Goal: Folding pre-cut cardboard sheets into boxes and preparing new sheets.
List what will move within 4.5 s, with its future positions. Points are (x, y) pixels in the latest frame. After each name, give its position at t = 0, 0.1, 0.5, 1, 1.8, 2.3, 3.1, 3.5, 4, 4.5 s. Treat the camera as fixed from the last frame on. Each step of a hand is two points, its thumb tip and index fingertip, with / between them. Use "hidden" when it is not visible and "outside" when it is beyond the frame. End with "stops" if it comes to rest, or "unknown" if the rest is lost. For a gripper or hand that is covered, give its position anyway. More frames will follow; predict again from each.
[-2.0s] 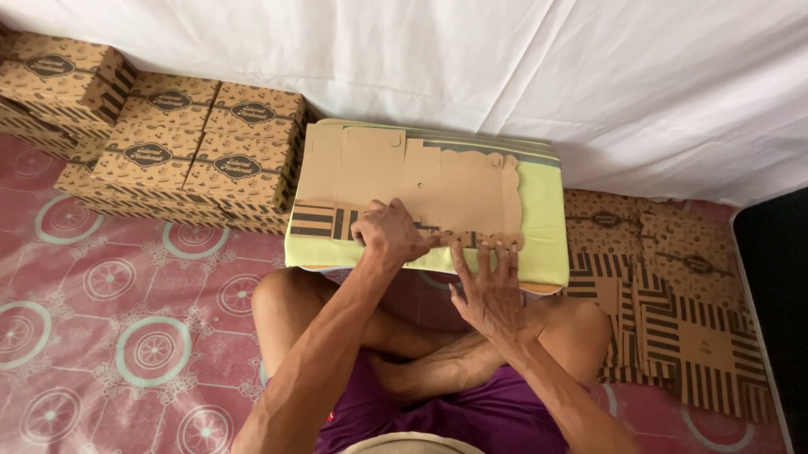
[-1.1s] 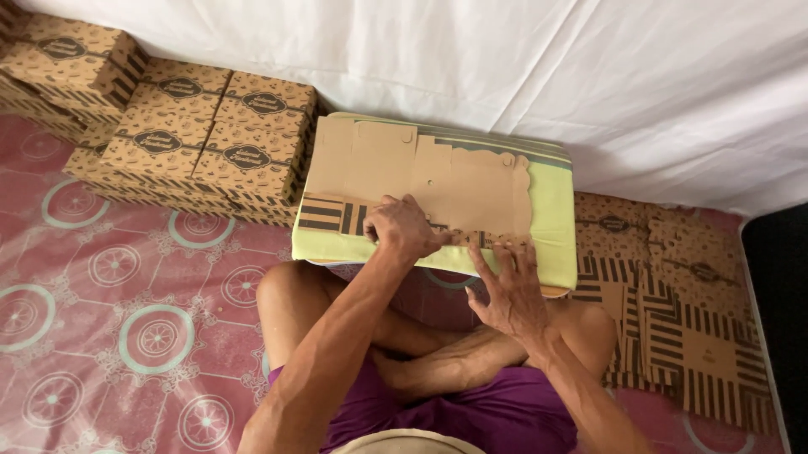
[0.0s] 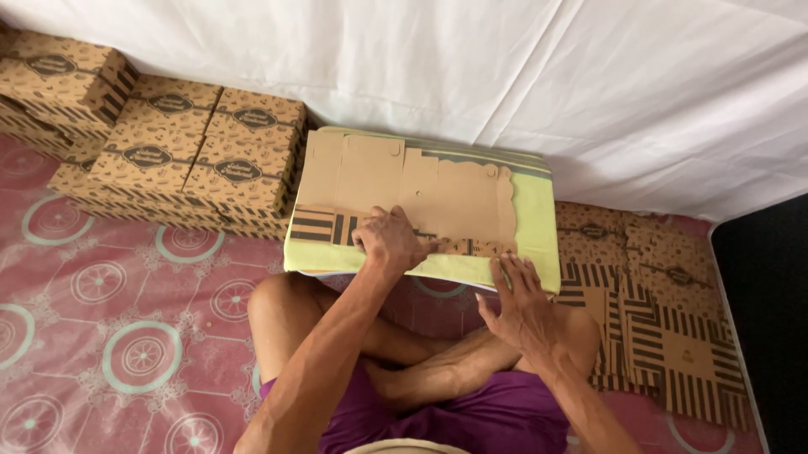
left hand: (445, 245)/(391, 225) (445, 245)/(391, 224) (446, 244)/(390, 223) (438, 248)/(388, 225) (395, 250)/(381, 235) (367, 245)/(354, 254) (316, 234)/(303, 236) (387, 244)/(341, 205) (406, 240)/(363, 203) (389, 231)/(361, 196)
right hand: (478, 293)/(492, 259) (481, 293)/(494, 260) (475, 289)/(494, 255) (445, 302)/(456, 242) (444, 300)/(451, 246) (447, 301)/(449, 245) (443, 298)/(463, 248) (426, 257)/(458, 219) (418, 243)/(456, 208) (420, 239)/(458, 204)

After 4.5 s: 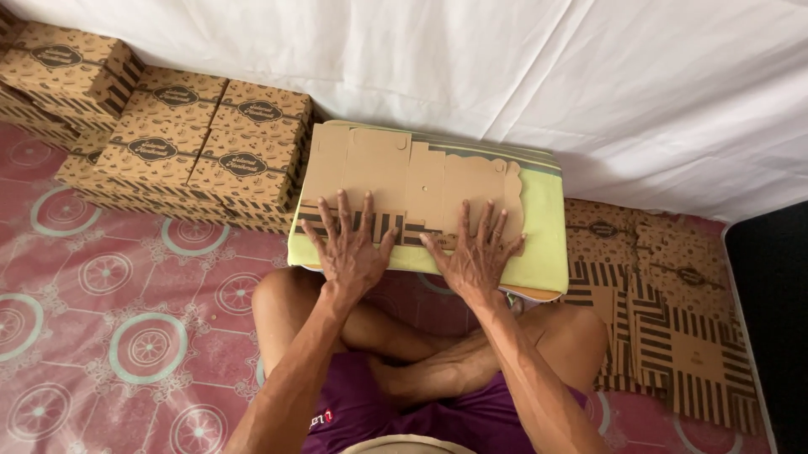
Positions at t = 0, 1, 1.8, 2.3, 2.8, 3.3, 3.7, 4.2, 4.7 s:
left hand: (395, 230)/(367, 195) (388, 220)/(366, 190) (406, 234)/(392, 202) (341, 225)/(325, 196) (314, 226)/(303, 197) (296, 226)/(301, 196) (379, 237)/(355, 205) (417, 238)/(393, 203) (422, 234)/(397, 199)

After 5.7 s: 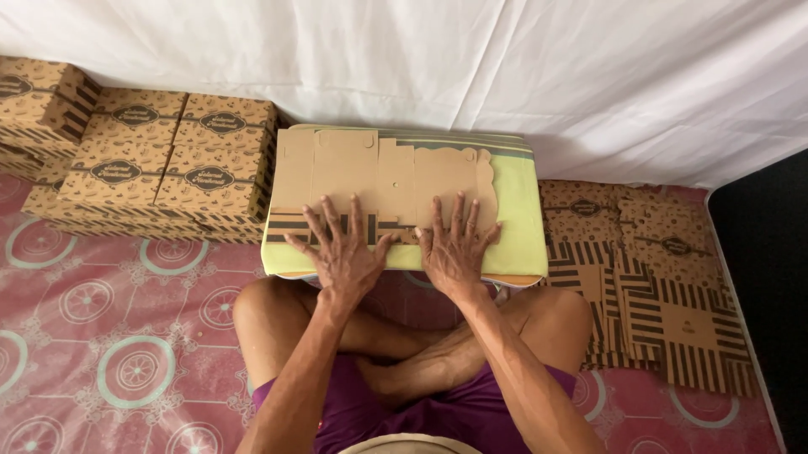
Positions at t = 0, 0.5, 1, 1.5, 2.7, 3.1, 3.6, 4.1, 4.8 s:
die-cut cardboard box sheet with striped flaps: (384, 189) (386, 186) (385, 183) (378, 188) (385, 196) (385, 206) (387, 211) stops
left hand: (389, 229)/(354, 198) (368, 225)/(342, 196) (401, 229)/(363, 195) (320, 223)/(301, 200) (277, 238)/(267, 239) (276, 242)/(271, 246) (270, 247)/(261, 254) (263, 248)/(260, 257) (264, 255)/(263, 264)
right hand: (420, 230)/(436, 199) (434, 229)/(442, 201) (419, 232)/(441, 199) (444, 234)/(450, 208) (490, 240)/(499, 228) (493, 254)/(500, 245) (495, 256)/(503, 249) (496, 256)/(502, 251) (513, 277)/(513, 275)

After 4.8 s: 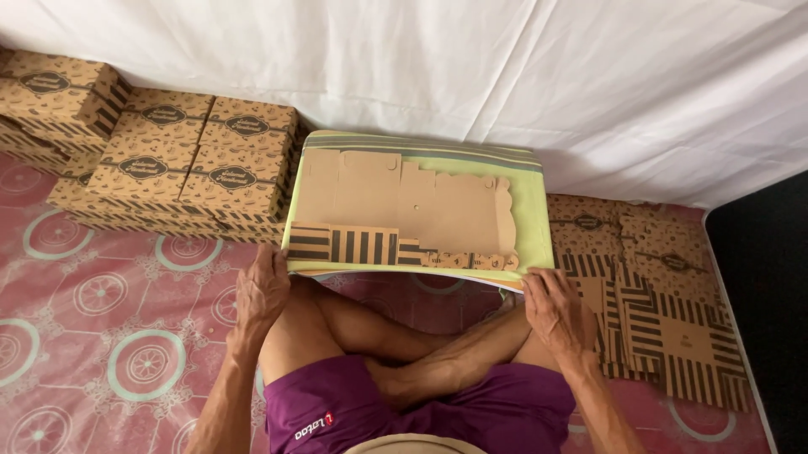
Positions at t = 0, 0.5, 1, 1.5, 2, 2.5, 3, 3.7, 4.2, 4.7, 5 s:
die-cut cardboard box sheet with striped flaps: (404, 212) (404, 212) (399, 220) (403, 219) (404, 223) (401, 224) (401, 231) stops
left hand: (285, 252)/(283, 260) (275, 266)/(271, 276) (376, 219)/(364, 204) (387, 210)/(381, 187) (367, 199)/(354, 157) (360, 171)/(340, 167) (360, 221)/(351, 205) (356, 240)/(348, 214) (355, 239)/(347, 215) (351, 238)/(348, 217) (361, 239)/(354, 214)
right hand: (525, 282)/(525, 280) (527, 290)/(529, 293) (452, 235)/(453, 220) (428, 208)/(432, 171) (440, 212)/(437, 201) (440, 216)/(427, 193) (437, 215)/(423, 163) (439, 215)/(413, 166) (441, 212)/(412, 158) (410, 227)/(406, 208) (382, 228)/(393, 193)

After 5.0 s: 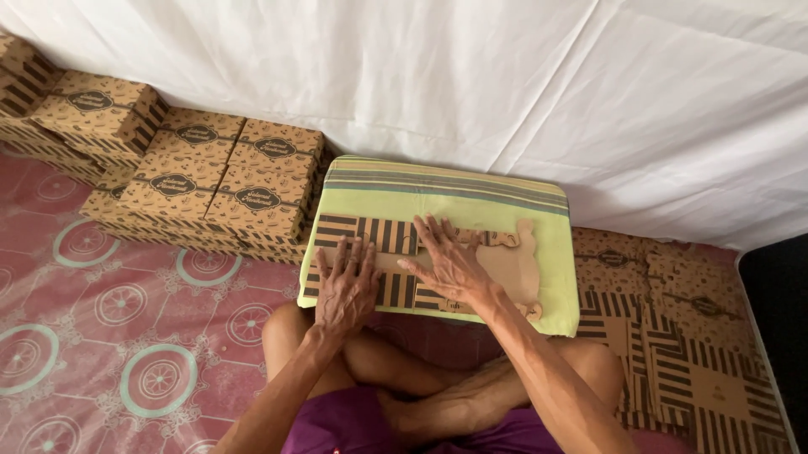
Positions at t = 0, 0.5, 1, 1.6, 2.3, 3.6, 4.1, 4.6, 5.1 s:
left hand: (378, 268)/(372, 241) (380, 268)/(375, 235) (396, 259)/(382, 228) (403, 221)/(369, 206) (381, 219)/(353, 207) (352, 213)/(316, 207) (336, 213)/(319, 215) (309, 213)/(305, 211) (397, 246)/(381, 217)
right hand: (401, 259)/(413, 222) (399, 282)/(409, 235) (401, 279)/(403, 236) (400, 281)/(404, 236) (400, 281)/(405, 235) (400, 282)/(403, 238) (401, 281)/(404, 237) stops

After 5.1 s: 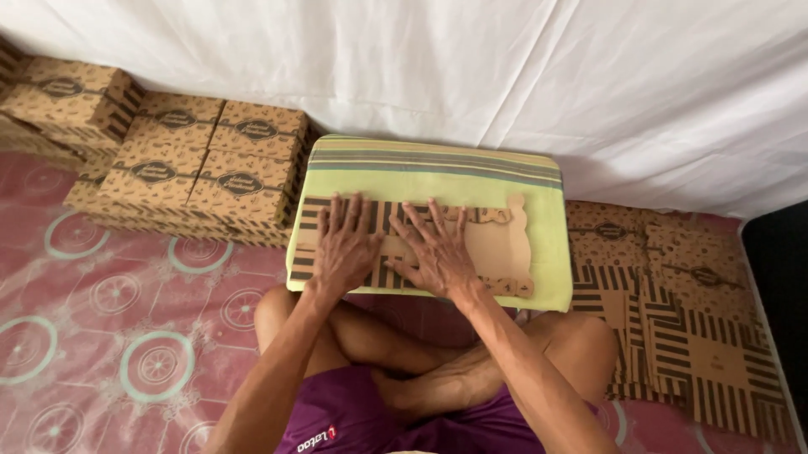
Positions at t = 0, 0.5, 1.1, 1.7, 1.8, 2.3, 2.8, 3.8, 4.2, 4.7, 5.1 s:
left hand: (382, 232)/(365, 203) (383, 230)/(360, 201) (375, 241)/(355, 209) (375, 251)/(356, 219) (374, 250)/(351, 217) (387, 244)/(358, 211) (414, 231)/(389, 200) (415, 254)/(406, 216) (412, 253)/(405, 215) stops
right hand: (390, 264)/(391, 219) (391, 264)/(394, 217) (393, 263)/(394, 217) (391, 262)/(386, 222) (391, 262)/(385, 224) (402, 256)/(395, 217) (422, 239)/(418, 212) (410, 207)/(420, 208) (403, 205)/(420, 205) (426, 208)/(438, 203) (444, 211)/(456, 209)

